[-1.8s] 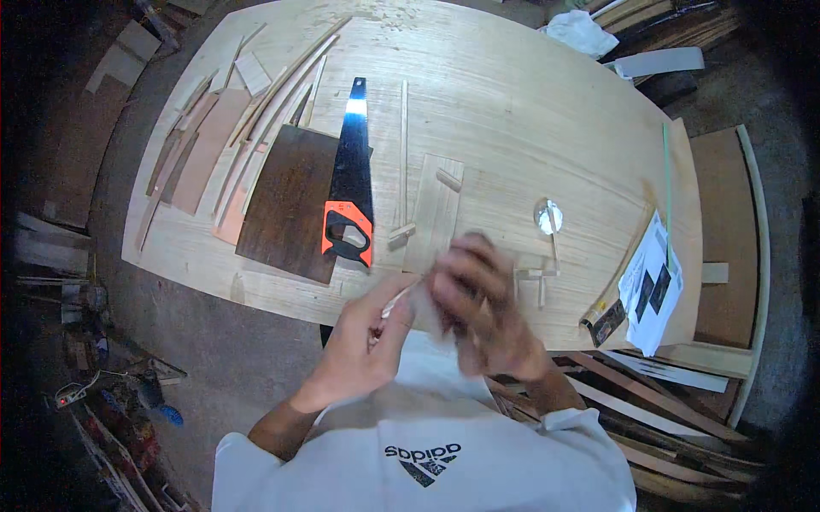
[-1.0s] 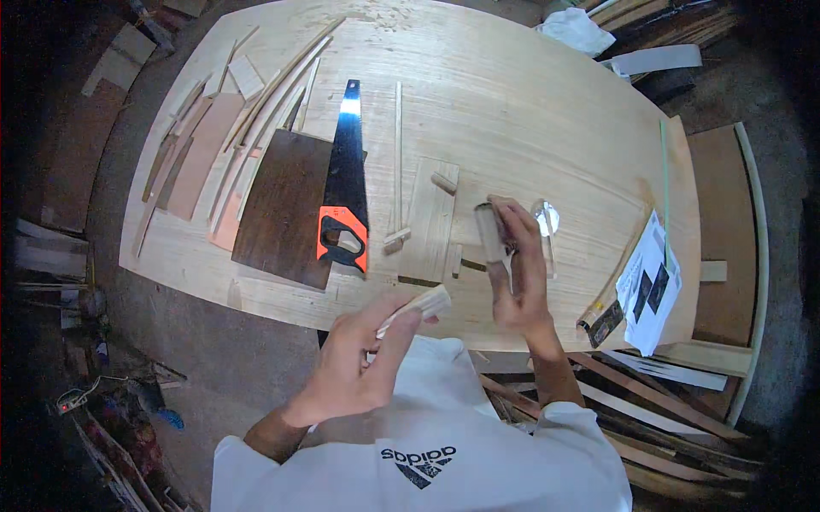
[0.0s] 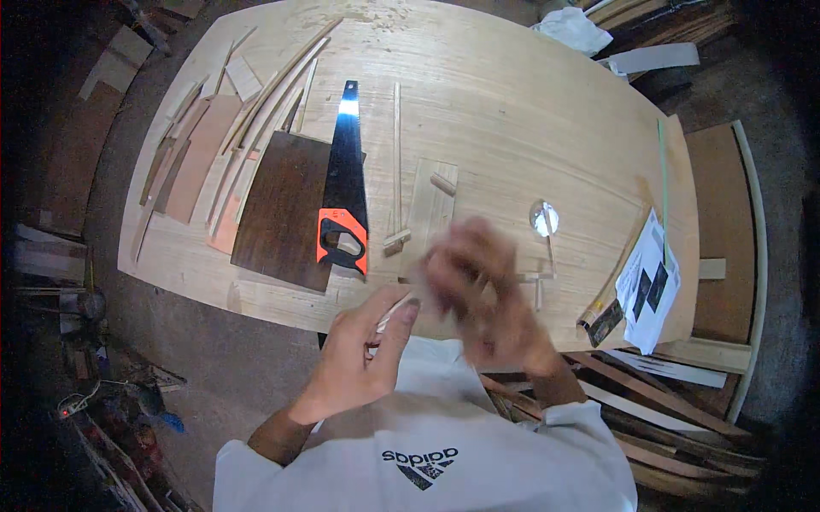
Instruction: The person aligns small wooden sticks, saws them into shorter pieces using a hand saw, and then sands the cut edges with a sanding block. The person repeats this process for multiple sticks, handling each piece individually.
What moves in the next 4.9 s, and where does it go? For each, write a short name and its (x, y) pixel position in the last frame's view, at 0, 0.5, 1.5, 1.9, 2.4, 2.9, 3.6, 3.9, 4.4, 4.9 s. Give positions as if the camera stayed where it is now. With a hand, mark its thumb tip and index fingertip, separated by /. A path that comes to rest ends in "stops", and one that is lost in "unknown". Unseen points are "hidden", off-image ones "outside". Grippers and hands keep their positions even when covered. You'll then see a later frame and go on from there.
sanding block with maroon sandpaper: (446, 271) (427, 319) (443, 291) (442, 290) (463, 245) (469, 258) (466, 269) (436, 309) (432, 331) (441, 295)
small layered pale wood piece: (395, 311) (390, 315) (381, 324) (390, 317) (402, 304) (409, 308) (417, 313) (393, 318) (386, 330) (387, 326)
left hand: (403, 326)/(418, 294) (406, 324)/(410, 289) (400, 324)/(410, 297) (402, 319)/(413, 301) (396, 311)/(418, 303) (383, 296)/(417, 334) (416, 320)/(430, 316) (408, 317)/(421, 306) (402, 331)/(419, 303) (403, 325)/(415, 304)
right hand: (432, 320)/(415, 280) (426, 327)/(400, 296) (430, 335)/(403, 313) (444, 321)/(435, 272) (458, 279)/(463, 225) (469, 283)/(474, 234) (460, 304)/(462, 244) (440, 338)/(424, 294) (434, 338)/(422, 305) (433, 337)/(423, 305)

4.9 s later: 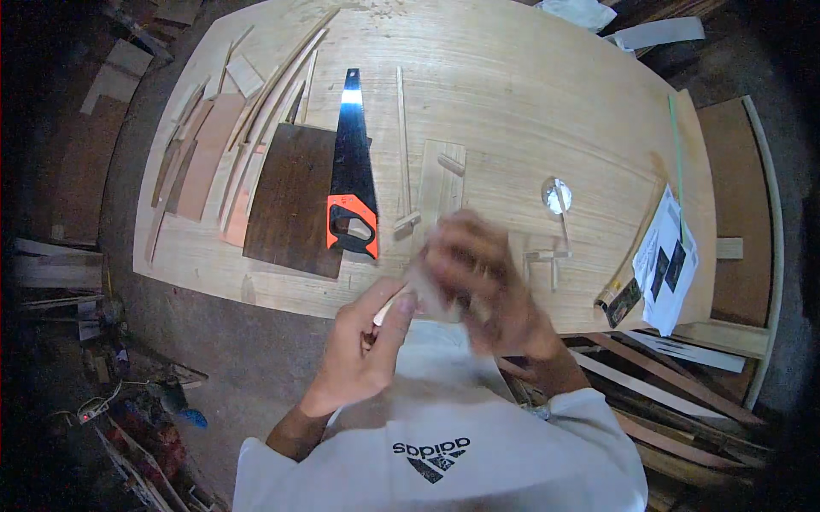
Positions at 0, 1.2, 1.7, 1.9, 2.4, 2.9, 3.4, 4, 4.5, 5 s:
sanding block with maroon sandpaper: (442, 271) (449, 283) (431, 310) (432, 307) (464, 226) (481, 279) (450, 266) (471, 264) (469, 269) (436, 315)
small layered pale wood piece: (391, 307) (392, 308) (389, 312) (389, 310) (405, 298) (402, 299) (412, 305) (409, 312) (407, 303) (396, 313)
left hand: (407, 305)/(418, 284) (412, 308)/(426, 280) (407, 312)/(419, 292) (407, 307)/(417, 297) (401, 303)/(416, 304) (401, 311)/(416, 293) (407, 318)/(425, 296) (408, 329)/(411, 296) (404, 310)/(414, 299) (406, 314)/(417, 292)
right hand: (437, 316)/(422, 282) (442, 311)/(429, 276) (432, 330)/(415, 303) (437, 309)/(423, 275) (469, 256)/(465, 202) (470, 305)/(471, 233) (463, 296)/(449, 231) (474, 296)/(469, 225) (465, 302)/(463, 232) (441, 330)/(423, 300)

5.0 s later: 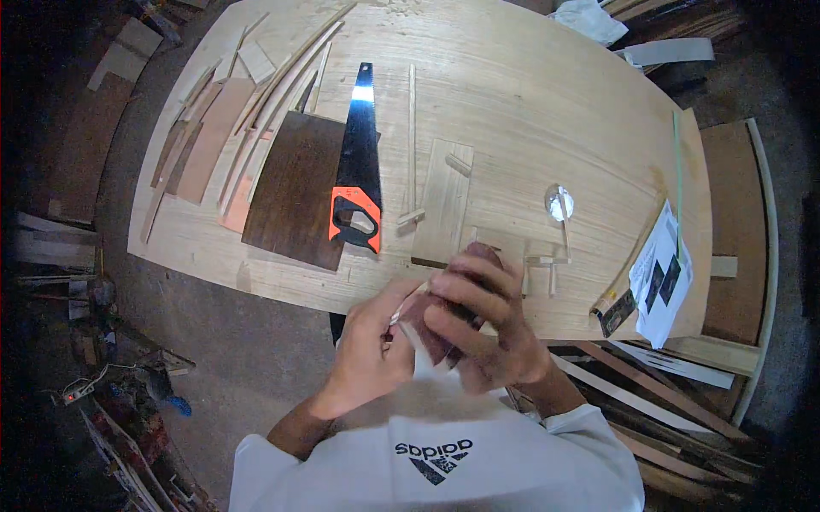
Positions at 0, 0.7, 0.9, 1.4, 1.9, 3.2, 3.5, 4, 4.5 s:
sanding block with maroon sandpaper: (448, 307) (461, 272) (469, 259) (458, 294) (454, 247) (504, 220) (467, 243) (463, 256) (491, 245)
small layered pale wood piece: (406, 305) (411, 303) (406, 302) (403, 297) (400, 292) (420, 285) stops
left hand: (416, 306)/(428, 285) (424, 307)/(429, 290) (426, 315)/(425, 292) (432, 306)/(431, 285) (414, 290)/(423, 278) (414, 290)/(432, 292) (417, 300)/(423, 281) (413, 304)/(413, 274) (423, 300)/(412, 263)
right hand: (451, 323)/(438, 291) (452, 319)/(439, 285) (445, 320)/(436, 297) (449, 329)/(419, 313) (449, 307)/(429, 286) (503, 255)/(513, 193) (476, 281)/(476, 227) (485, 278)/(476, 218) (487, 276)/(500, 211)

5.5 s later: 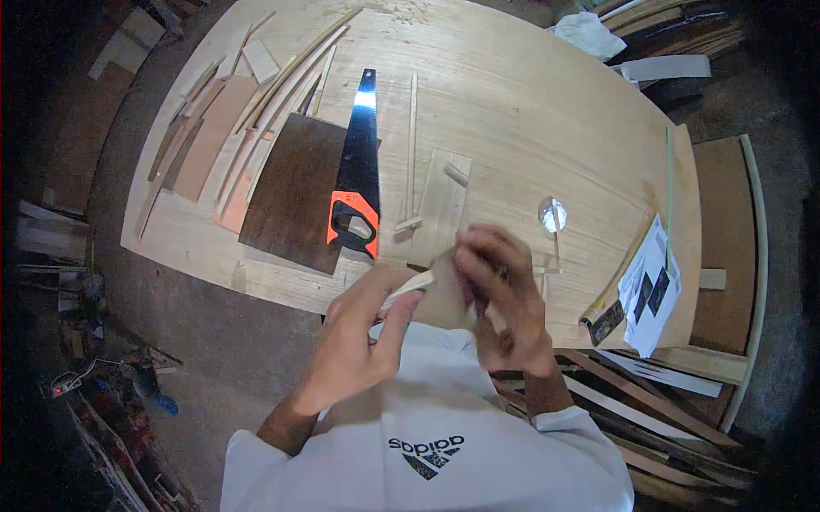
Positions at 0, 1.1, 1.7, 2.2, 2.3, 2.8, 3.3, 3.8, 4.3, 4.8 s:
sanding block with maroon sandpaper: (455, 282) (444, 264) (490, 255) (460, 269) (446, 306) (461, 255) (442, 313) (469, 272) (487, 254) (503, 216)
left hand: (411, 303)/(415, 282) (409, 298)/(423, 283) (416, 306)/(430, 289) (423, 310)/(434, 285) (422, 311)/(433, 285) (423, 312)/(433, 281) (433, 340)/(433, 284) (427, 304)/(435, 295) (424, 305)/(435, 283) (410, 292)/(430, 300)
right hand: (465, 292)/(456, 242) (446, 297)/(438, 246) (486, 278)/(473, 236) (443, 320)/(435, 293) (449, 314)/(438, 284) (448, 310)/(440, 274) (448, 333)/(419, 327) (464, 306)/(452, 267) (474, 288)/(474, 242) (483, 263)/(484, 212)

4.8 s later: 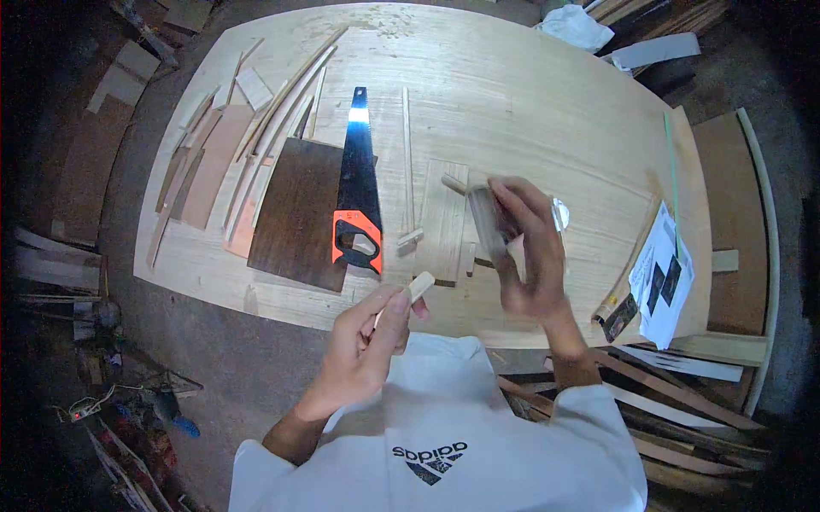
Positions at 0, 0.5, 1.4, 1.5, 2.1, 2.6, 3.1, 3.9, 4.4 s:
sanding block with maroon sandpaper: (489, 221) (464, 242) (458, 262) (459, 263) (462, 291) (454, 273) (468, 245) (506, 224) (509, 229)
small layered pale wood piece: (405, 298) (404, 298) (418, 295) (417, 295) (410, 294) (407, 295) (413, 288) (422, 248) (401, 263)
left hand: (402, 305)/(425, 310) (409, 310)/(413, 286) (432, 301)/(436, 284) (432, 298)/(438, 281) (431, 298)/(436, 278) (429, 295)/(430, 290) (433, 293)/(437, 290) (413, 244)/(431, 238) (399, 259)/(398, 247)
right hand: (475, 271)/(468, 220) (468, 288)/(457, 232) (459, 295)/(463, 226) (459, 294)/(461, 228) (454, 312)/(459, 255) (455, 289)/(442, 238) (461, 282)/(460, 229) (495, 235)/(500, 209) (467, 280)/(476, 244)

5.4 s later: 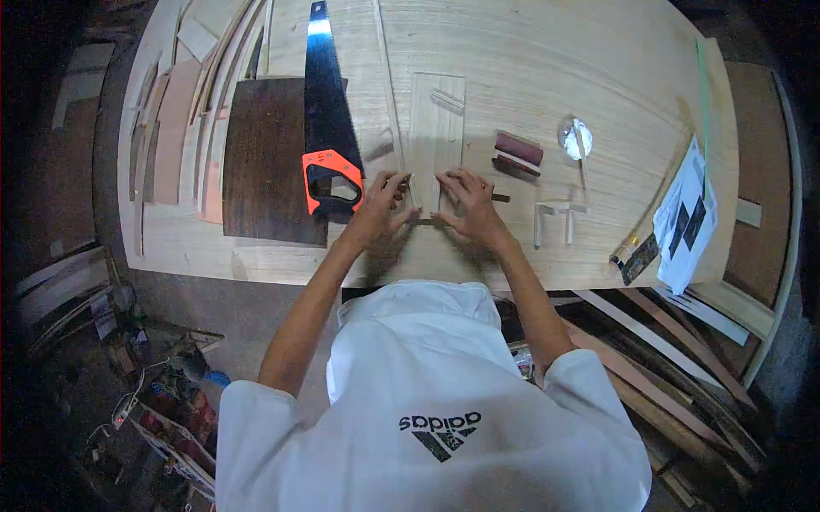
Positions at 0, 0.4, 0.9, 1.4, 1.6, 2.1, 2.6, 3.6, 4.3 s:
short pale wooden stick: (436, 193) (422, 188) (415, 189) (412, 189) (411, 189) (411, 192) (414, 199) (407, 209) (412, 210)
short pale wooden stick: (379, 150) (374, 134) stops
left hand: (414, 212)/(406, 174) (412, 213)/(409, 174) (408, 211)/(410, 174) (409, 205)/(409, 175) (412, 193)/(411, 173) (417, 192)/(414, 173) (417, 190)/(411, 173) (420, 188)/(415, 171) (420, 182)/(417, 164)
right hand: (436, 217)/(440, 173) (430, 217)/(431, 173) (425, 215)/(428, 176) (426, 216)/(428, 176) (426, 217)/(428, 176) (426, 216)/(427, 179) (427, 214)/(424, 177) (327, 228)/(313, 201) (335, 215)/(328, 181)

